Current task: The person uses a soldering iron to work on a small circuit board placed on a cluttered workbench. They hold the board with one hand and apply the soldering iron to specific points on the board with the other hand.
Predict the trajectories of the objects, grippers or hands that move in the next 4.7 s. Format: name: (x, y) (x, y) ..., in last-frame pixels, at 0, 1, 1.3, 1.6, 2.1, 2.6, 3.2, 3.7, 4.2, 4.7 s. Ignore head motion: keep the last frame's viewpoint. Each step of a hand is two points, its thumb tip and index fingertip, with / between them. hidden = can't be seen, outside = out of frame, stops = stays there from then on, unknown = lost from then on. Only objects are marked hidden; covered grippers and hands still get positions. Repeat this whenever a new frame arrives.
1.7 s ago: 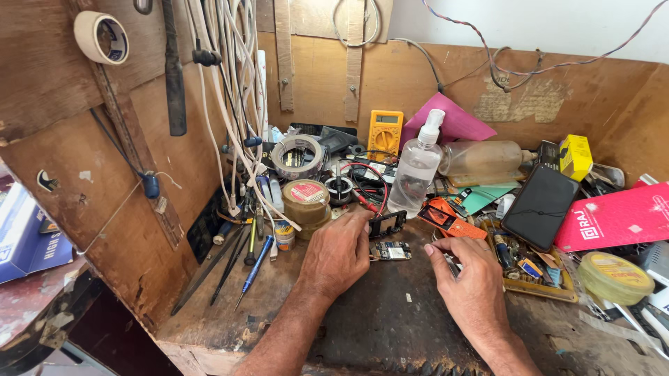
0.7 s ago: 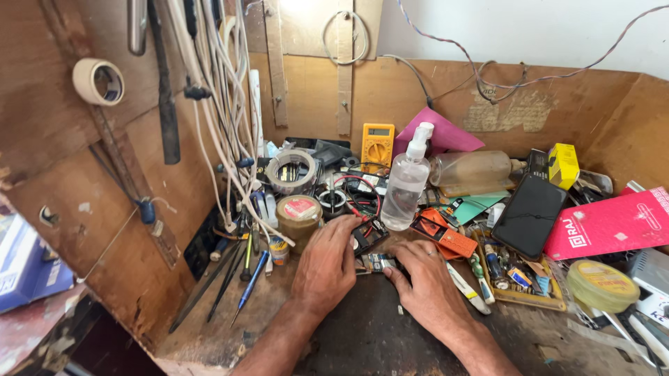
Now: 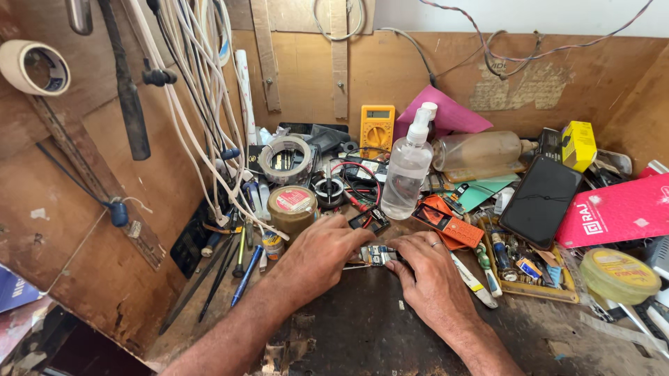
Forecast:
small phone circuit board: (374, 255) (383, 253) stops
left hand: (348, 253)/(368, 238) (359, 263)/(379, 232) (357, 270)/(375, 240) (362, 271)/(377, 237) (363, 269)/(378, 242) (366, 271)/(378, 247) (365, 266)/(371, 247) (363, 269)/(372, 247) (359, 258)/(366, 240) (369, 261)/(376, 239)

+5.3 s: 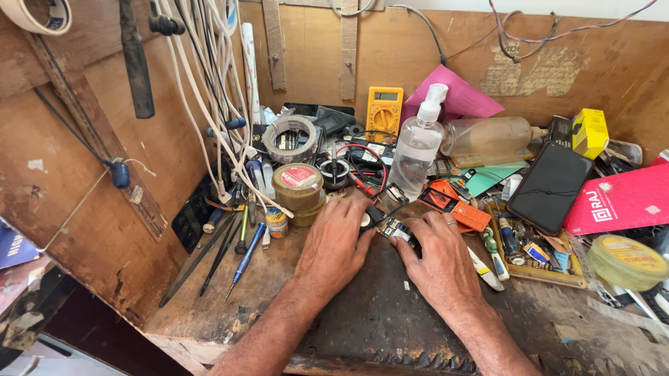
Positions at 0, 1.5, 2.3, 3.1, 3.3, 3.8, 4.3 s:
black phone housing: (380, 207) (354, 201) (342, 208) stops
left hand: (369, 233)/(367, 204) (356, 221)/(347, 190) (368, 239)/(383, 213) (365, 239)/(384, 217) (371, 240)/(383, 217) (373, 240)/(383, 214) (371, 239)/(384, 219)

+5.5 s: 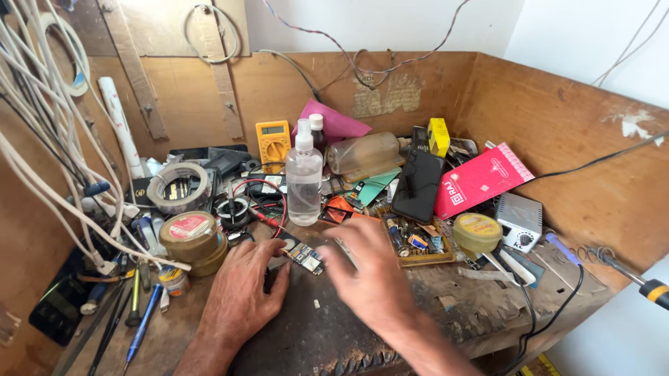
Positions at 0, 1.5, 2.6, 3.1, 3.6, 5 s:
small phone circuit board: (301, 253) (278, 259) (278, 259) (281, 256) (285, 254) (284, 260)
purple-handled soldering iron: (562, 249) (471, 223) (361, 254) (351, 255) (346, 262) (339, 268)
left hand: (285, 270)/(279, 245) (330, 280)/(329, 265) (354, 272)/(365, 273) (272, 265)/(266, 234) (273, 262)/(270, 230) (267, 266)/(272, 240)
right hand: (324, 254)/(331, 236) (476, 263)/(482, 250) (387, 247)/(376, 230) (349, 244)/(352, 241) (334, 260)/(332, 255) (323, 269)/(321, 262)

